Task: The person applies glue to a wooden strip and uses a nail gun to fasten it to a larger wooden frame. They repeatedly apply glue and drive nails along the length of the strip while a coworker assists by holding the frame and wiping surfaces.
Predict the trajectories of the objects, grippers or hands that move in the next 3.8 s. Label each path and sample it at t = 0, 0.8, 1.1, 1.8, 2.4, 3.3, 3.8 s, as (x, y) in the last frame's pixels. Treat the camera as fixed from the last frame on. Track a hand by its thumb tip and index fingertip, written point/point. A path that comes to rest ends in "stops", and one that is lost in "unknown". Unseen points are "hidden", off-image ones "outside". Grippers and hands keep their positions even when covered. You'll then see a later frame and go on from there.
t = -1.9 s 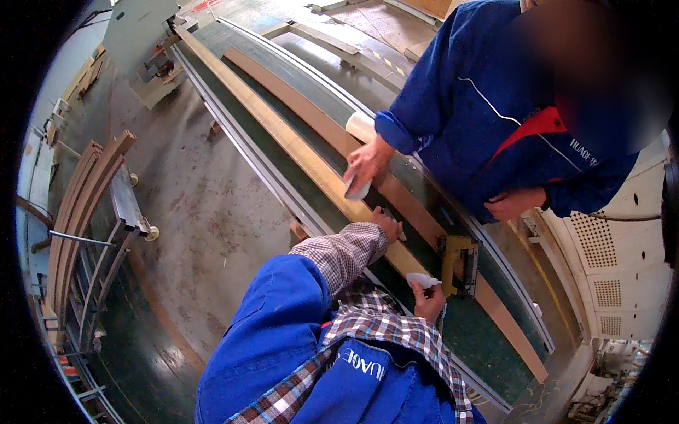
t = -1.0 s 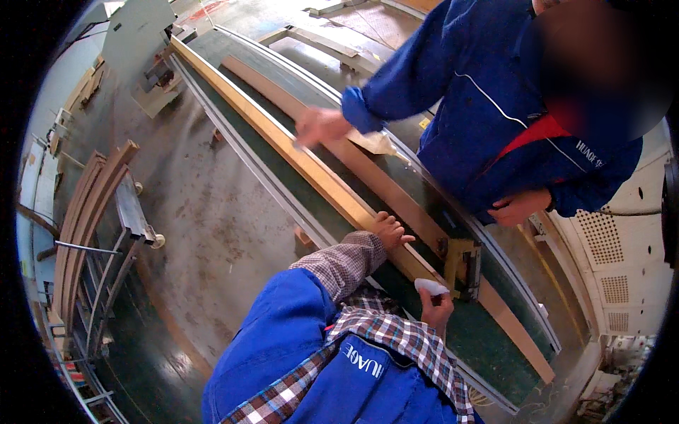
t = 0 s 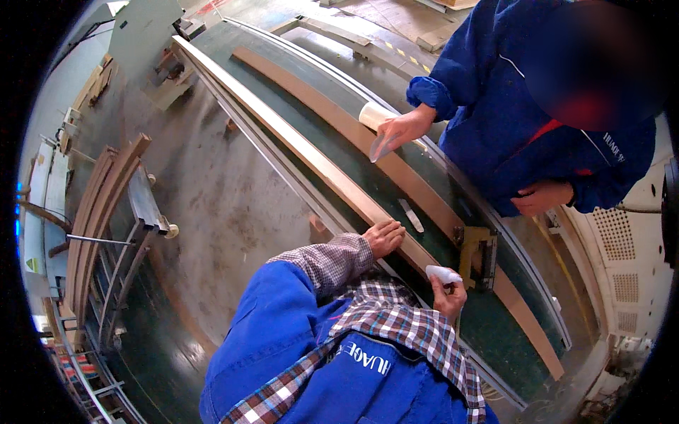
long curved wooden frame piece: (318, 166) (316, 170) (304, 156) (314, 157) (306, 143) (313, 152) (309, 153)
left hand: (396, 242)/(398, 237) (389, 244)/(403, 234) (391, 244)/(403, 234) (394, 236)/(405, 226) (389, 228)/(403, 221) (394, 234)/(405, 224) (394, 236)/(405, 224)

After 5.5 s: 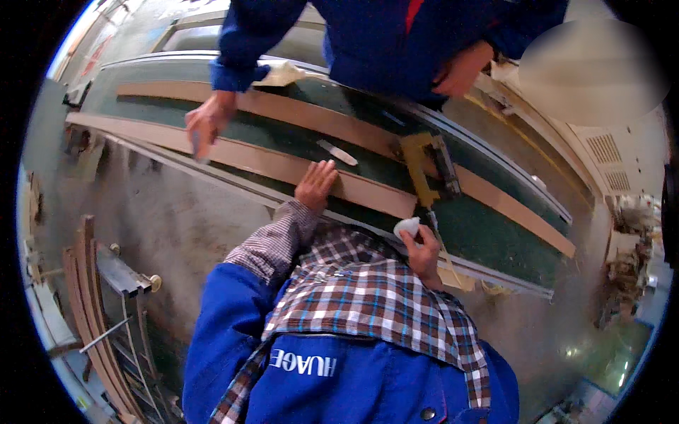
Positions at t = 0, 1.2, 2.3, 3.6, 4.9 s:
small white glue bottle: (406, 227) (410, 223) (420, 215) (416, 221) (334, 162)
long curved wooden frame piece: (242, 157) (232, 154) (219, 147) (223, 152) (231, 122)
left hand: (324, 185)/(335, 170) (336, 192)/(337, 186) (247, 170)/(246, 148) (255, 173)/(253, 168) (328, 189)/(329, 174)
right hand: (404, 234)/(410, 230) (405, 225)/(412, 222) (411, 228)/(419, 217) (409, 223)/(417, 218) (332, 168)/(335, 163)

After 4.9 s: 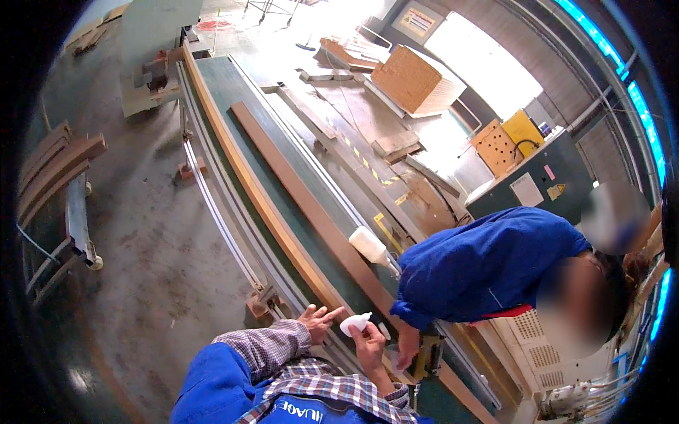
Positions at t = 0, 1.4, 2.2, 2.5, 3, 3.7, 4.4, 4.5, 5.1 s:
small white glue bottle: (354, 323) (343, 316) (323, 312) (321, 313) (320, 311) (320, 313) (345, 331) (344, 332) (348, 328)
left hand: (323, 334)/(329, 323) (298, 283)/(323, 261) (312, 291)/(315, 269) (314, 291)/(316, 269) (311, 290)/(315, 271) (310, 289)/(314, 270) stops
right hand: (352, 327)/(353, 324) (346, 315)/(340, 316) (327, 306)/(319, 312) (325, 309)/(317, 314) (327, 306)/(317, 311) (328, 310)/(317, 312) (352, 327)/(341, 329) stops

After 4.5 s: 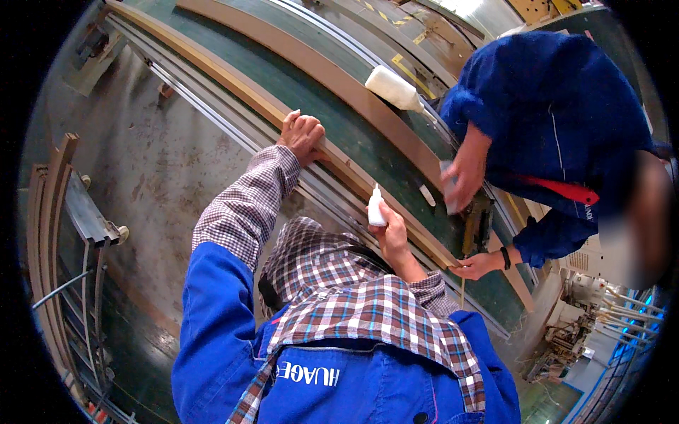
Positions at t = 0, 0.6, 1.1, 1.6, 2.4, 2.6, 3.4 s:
small white glue bottle: (377, 209) (381, 203) (383, 205) (391, 219) (393, 229) (395, 228) (367, 217)
long curved wooden frame piece: (280, 117) (278, 116) (279, 116) (268, 108) (276, 127) stops
left hand: (324, 158)/(323, 130) (322, 157)/(321, 129) (318, 150)/(321, 130) (310, 145)/(302, 118) (358, 224)/(355, 207) (364, 223)/(358, 205) (361, 221)/(369, 208)
right hand: (385, 201)/(372, 205) (387, 195)/(373, 205) (389, 197)/(377, 204) (391, 219)/(389, 216) (391, 233)/(391, 229) (394, 230)/(394, 226) (363, 223)/(368, 216)

